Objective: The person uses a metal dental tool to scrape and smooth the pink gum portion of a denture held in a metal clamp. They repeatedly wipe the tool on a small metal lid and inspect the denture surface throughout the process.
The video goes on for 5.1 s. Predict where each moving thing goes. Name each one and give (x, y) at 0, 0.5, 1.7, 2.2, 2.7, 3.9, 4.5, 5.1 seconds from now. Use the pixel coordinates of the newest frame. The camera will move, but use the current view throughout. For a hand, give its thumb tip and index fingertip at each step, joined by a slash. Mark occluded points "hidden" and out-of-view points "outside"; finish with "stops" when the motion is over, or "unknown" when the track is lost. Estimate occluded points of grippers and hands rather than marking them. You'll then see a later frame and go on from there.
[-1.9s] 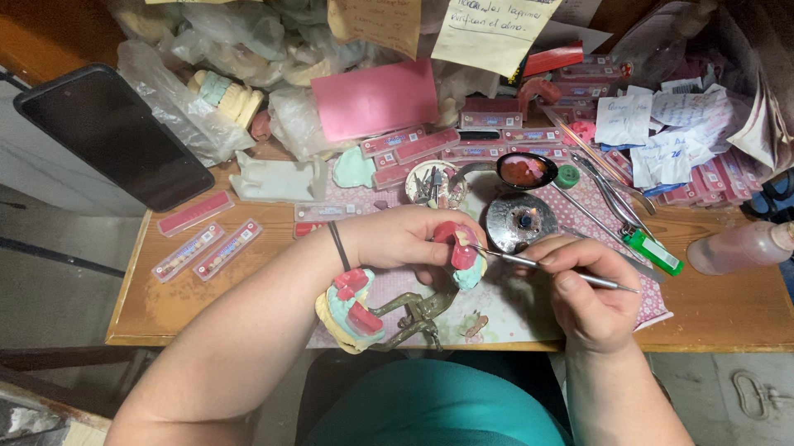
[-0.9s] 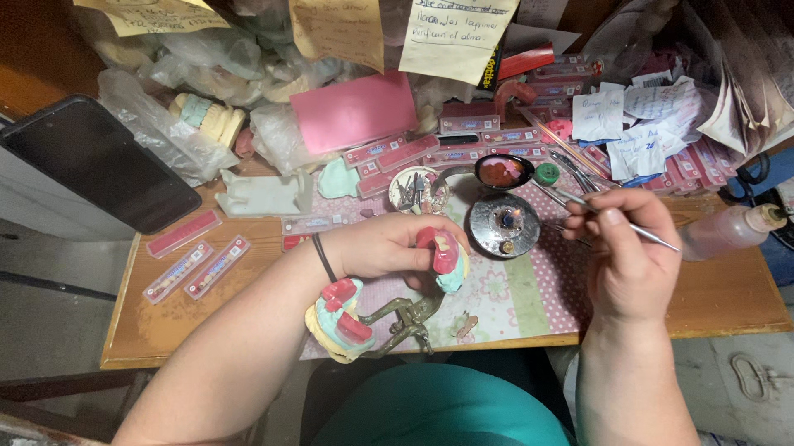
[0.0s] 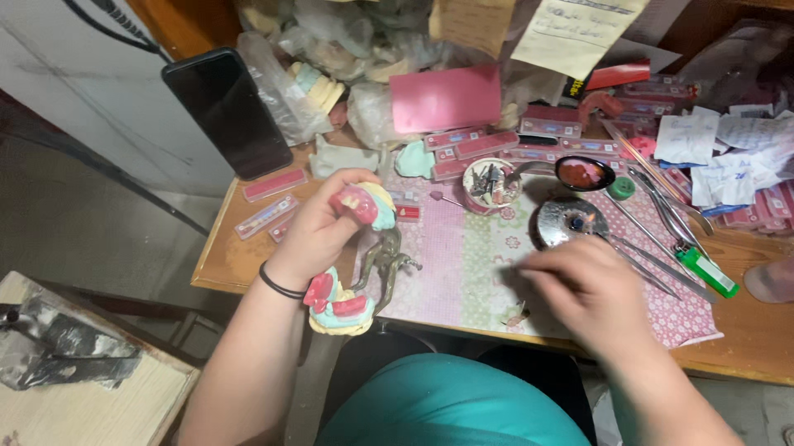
denture casts on hinged metal articulator: (368, 208) (357, 199) (356, 199) (377, 205) (444, 218) (450, 233) (453, 238) (454, 239)
small artificial tooth: hidden hidden hidden (445, 209) (484, 218) (472, 245) (472, 251) (474, 252)
left hand: (372, 207)/(377, 184) (356, 200)/(359, 173) (356, 197)/(360, 173) (374, 215)/(373, 181) (437, 224)/(433, 188) (435, 240)/(439, 201) (442, 236)/(443, 204) (445, 239)/(445, 205)
right hand: (527, 271)/(522, 266) (413, 217)/(414, 214) (415, 212)/(415, 216) (452, 210)/(447, 209) (490, 228)/(497, 210) (465, 251)/(482, 245) (469, 252)/(479, 250) (474, 255)/(481, 251)

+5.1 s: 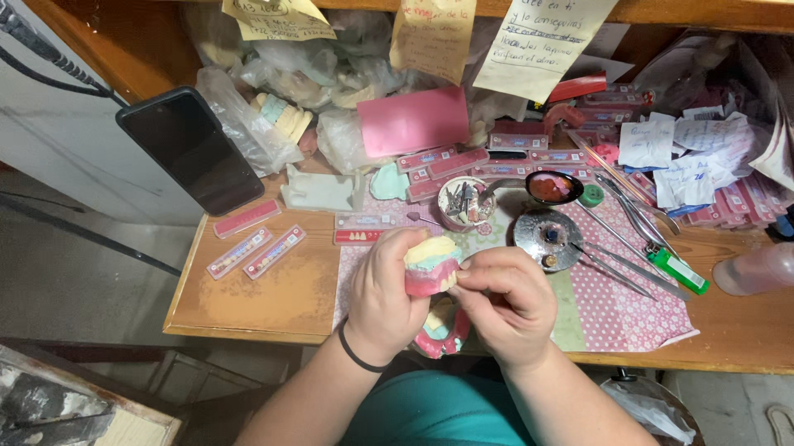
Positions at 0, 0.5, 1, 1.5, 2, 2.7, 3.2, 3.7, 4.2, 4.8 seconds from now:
denture casts on hinged metal articulator: (432, 266) (433, 267) (435, 268) (435, 271) (437, 272) (435, 272) (430, 261) (428, 234) (447, 266) (458, 292)
left hand: (423, 266)/(420, 234) (425, 265)/(421, 234) (432, 269)/(420, 235) (433, 270)/(421, 238) (439, 273)/(423, 239) (434, 269)/(423, 239) (422, 260)/(422, 228) (415, 248)/(429, 200) (464, 342)/(460, 231) (472, 361)/(475, 254)
right hand: (453, 282)/(459, 278) (455, 278)/(459, 278) (463, 288)/(463, 281) (461, 289)/(467, 287) (460, 291)/(468, 287) (458, 284)/(464, 286) (457, 318)/(497, 259) (435, 364)/(461, 278) (454, 335)/(491, 265) (463, 331)/(501, 264)

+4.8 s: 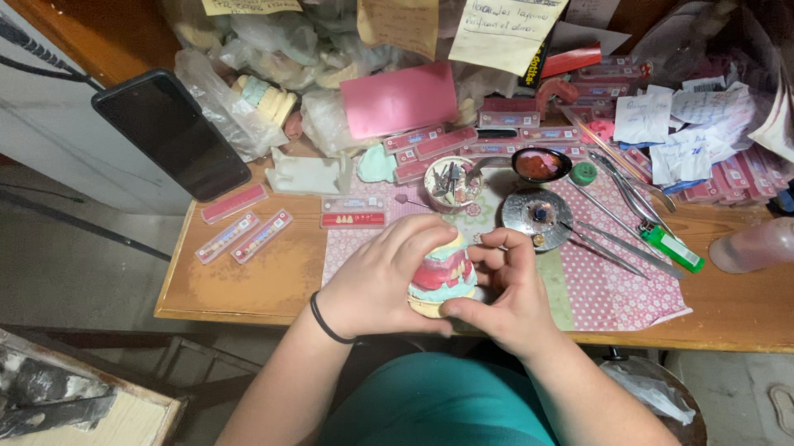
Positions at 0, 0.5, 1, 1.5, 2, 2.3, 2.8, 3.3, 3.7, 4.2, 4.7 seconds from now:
denture casts on hinged metal articulator: (442, 273) (439, 275) (431, 271) (430, 271) (430, 272) (432, 272) (434, 274) (437, 279) (434, 249) (461, 246) (488, 252)
left hand: (454, 341)/(455, 233) (443, 314)/(455, 232) (449, 309)/(440, 230) (446, 310)/(441, 231) (443, 309)/(441, 231) (446, 309)/(441, 231) (449, 336)/(445, 230) (431, 358)/(445, 232) (435, 257)/(444, 203) (448, 251)/(483, 218) (473, 250)/(511, 235)
right hand: (448, 311)/(487, 244) (448, 318)/(484, 251) (443, 320)/(467, 260) (441, 319)/(463, 263) (441, 320)/(463, 263) (439, 320)/(471, 257) (448, 319)/(483, 258) (444, 331)/(490, 274) (433, 352)/(483, 295) (594, 261)/(610, 261) (565, 263)/(600, 217)

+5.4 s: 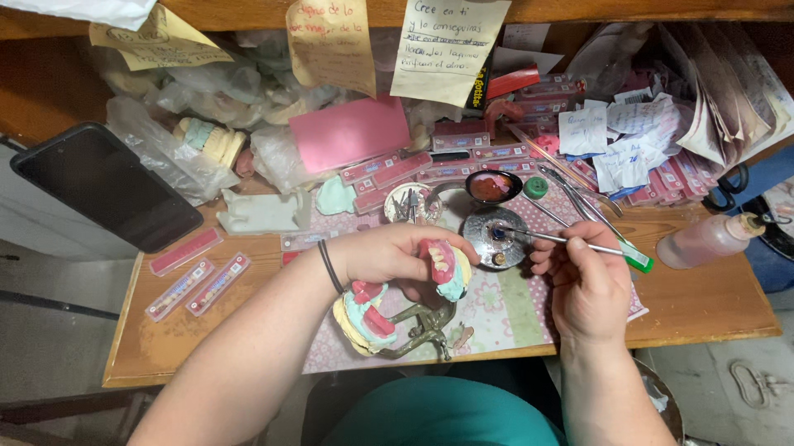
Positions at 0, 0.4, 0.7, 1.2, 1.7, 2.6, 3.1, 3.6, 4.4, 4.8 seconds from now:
metal dental wax tool: (564, 242) (566, 215) (574, 221) (514, 272) (518, 270) (571, 214) (565, 232) (512, 272) (511, 268) (523, 267)
left hand: (439, 276)/(476, 249) (437, 280)/(474, 253) (431, 283)/(473, 269) (438, 283)/(469, 264) (431, 285)/(466, 264) (429, 283)/(467, 265) (421, 281)/(468, 265) (432, 282)/(465, 263) stops
right hand: (572, 241)/(565, 232) (568, 213)/(559, 204) (578, 219)/(568, 213) (532, 276)/(518, 268) (531, 276)/(517, 268) (577, 211)/(566, 207) (570, 230)/(559, 224) (527, 279)/(516, 270) (526, 278)/(515, 264) (535, 273)/(521, 261)

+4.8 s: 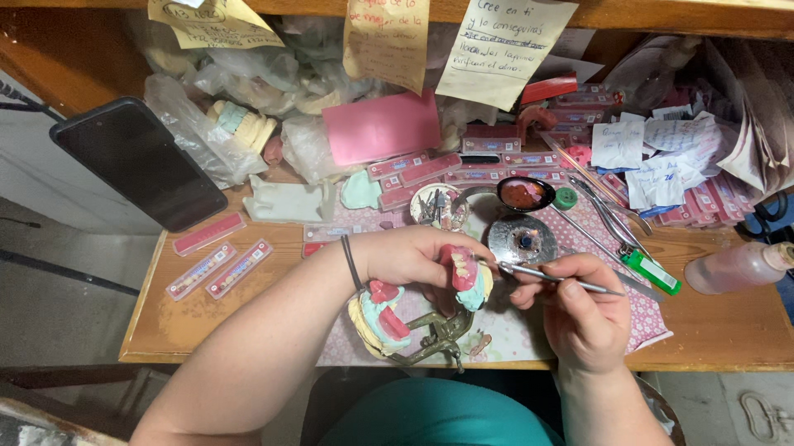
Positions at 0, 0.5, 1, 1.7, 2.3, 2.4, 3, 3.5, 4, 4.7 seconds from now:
metal dental wax tool: (553, 279) (552, 277) (553, 274) (598, 228) (540, 278) (540, 277) (545, 273) (554, 278) (601, 233) (570, 268)
left hand: (460, 286)/(494, 264) (454, 284)/(492, 262) (459, 285)/(494, 262) (439, 284)/(496, 278) (455, 292)/(494, 268) stops
right hand: (567, 286)/(552, 272) (570, 285)/(555, 271) (572, 281)/(557, 267) (610, 226)/(597, 220) (559, 288)/(547, 276) (559, 287)/(546, 275) (563, 280)/(548, 267) (568, 281)/(552, 271) (612, 234)/(598, 226) (579, 272)/(564, 262)

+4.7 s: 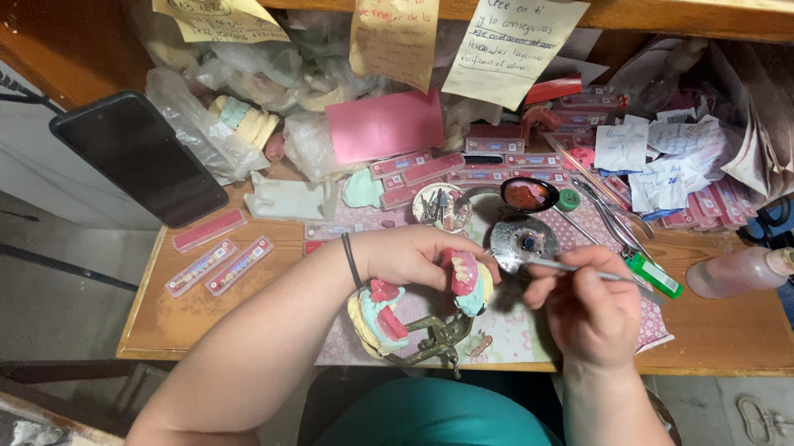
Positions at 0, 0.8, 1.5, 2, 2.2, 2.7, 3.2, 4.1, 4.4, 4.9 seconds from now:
metal dental wax tool: (573, 269) (547, 273) (546, 268) (537, 270) (537, 273) (602, 253) (606, 255) (562, 287) (561, 286) (559, 278)
left hand: (455, 291)/(498, 275) (457, 292)/(494, 266) (456, 288)/(492, 262) (458, 290)/(495, 262) (458, 290)/(493, 262) (440, 284)/(494, 277) (445, 273)/(494, 254) (460, 290)/(501, 267) (460, 288)/(501, 265) (459, 283)/(498, 259)
right hand: (582, 274)/(566, 263) (565, 282)/(549, 269) (566, 274)/(543, 257) (556, 279)/(534, 261) (556, 282)/(540, 267) (618, 242)/(599, 243) (621, 244)/(605, 247) (588, 292)/(565, 283) (583, 291)/(558, 280) (582, 281)/(558, 272)

